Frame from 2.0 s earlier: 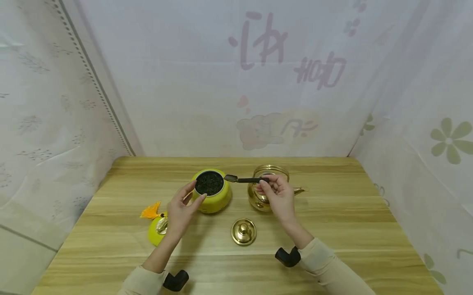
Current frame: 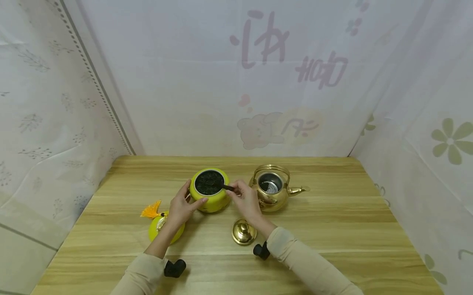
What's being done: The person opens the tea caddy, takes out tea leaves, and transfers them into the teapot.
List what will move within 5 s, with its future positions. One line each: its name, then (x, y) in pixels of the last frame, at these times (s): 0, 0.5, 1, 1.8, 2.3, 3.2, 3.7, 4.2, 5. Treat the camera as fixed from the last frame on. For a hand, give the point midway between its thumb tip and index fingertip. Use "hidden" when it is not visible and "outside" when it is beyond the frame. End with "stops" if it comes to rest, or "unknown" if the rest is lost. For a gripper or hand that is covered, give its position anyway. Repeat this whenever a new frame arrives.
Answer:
dark tea scoop: (228, 188) (224, 190) (224, 188) (228, 185) (229, 180) (249, 176) (279, 181) (296, 186) (296, 186)
right hand: (220, 192) (216, 193) (221, 190) (230, 187) (234, 183) (261, 181) (292, 187) (308, 192) (306, 191)

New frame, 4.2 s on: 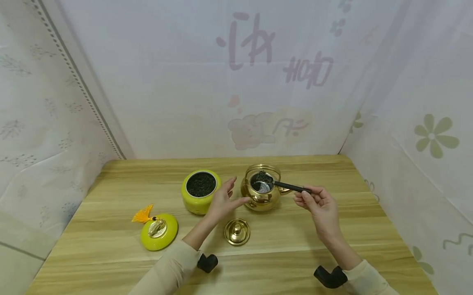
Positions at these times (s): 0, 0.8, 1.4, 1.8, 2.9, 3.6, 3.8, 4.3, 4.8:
dark tea scoop: (286, 185) (286, 185) (285, 184) (282, 183) (283, 180) (286, 184) (289, 185) (309, 186) (326, 192)
right hand: (298, 191) (296, 190) (292, 188) (284, 184) (284, 185) (290, 192) (293, 191) (325, 192) (334, 198)

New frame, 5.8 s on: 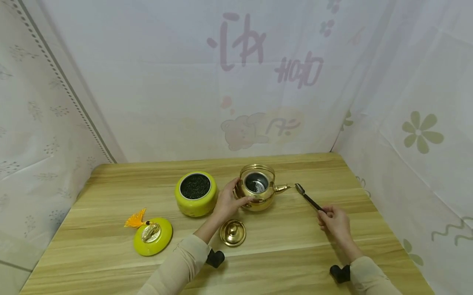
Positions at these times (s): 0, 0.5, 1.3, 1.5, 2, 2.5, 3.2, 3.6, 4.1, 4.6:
gold teapot lid: (233, 233) (233, 233) (233, 233) (233, 233) (233, 233) (233, 233) (232, 233) (232, 232) (237, 233) (259, 223)
right hand: (316, 212) (314, 220) (312, 214) (297, 211) (253, 222) (236, 230) (228, 232) (227, 232) (231, 231) (256, 221)

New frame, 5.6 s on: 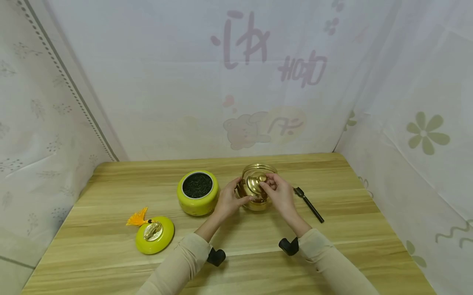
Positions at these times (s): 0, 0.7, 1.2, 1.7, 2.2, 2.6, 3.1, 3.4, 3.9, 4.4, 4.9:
right hand: (256, 180) (254, 178) (254, 177) (254, 177) (254, 177) (254, 177) (254, 177) (254, 177) (255, 179) (246, 188) (218, 195)

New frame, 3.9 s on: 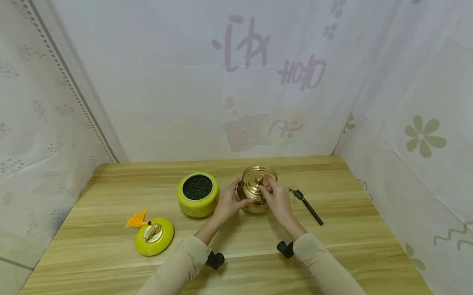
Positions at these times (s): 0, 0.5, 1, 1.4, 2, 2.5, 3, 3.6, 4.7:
yellow tea caddy lid with tassel: (154, 236) (154, 236) (154, 236) (154, 236) (155, 234) (156, 234) (156, 231) (164, 195) (197, 183)
left hand: (240, 189) (227, 206) (174, 222) (146, 226) (144, 232) (144, 235) (143, 230) (150, 193) (189, 179)
right hand: (255, 181) (245, 189) (217, 197) (210, 195) (206, 192) stops

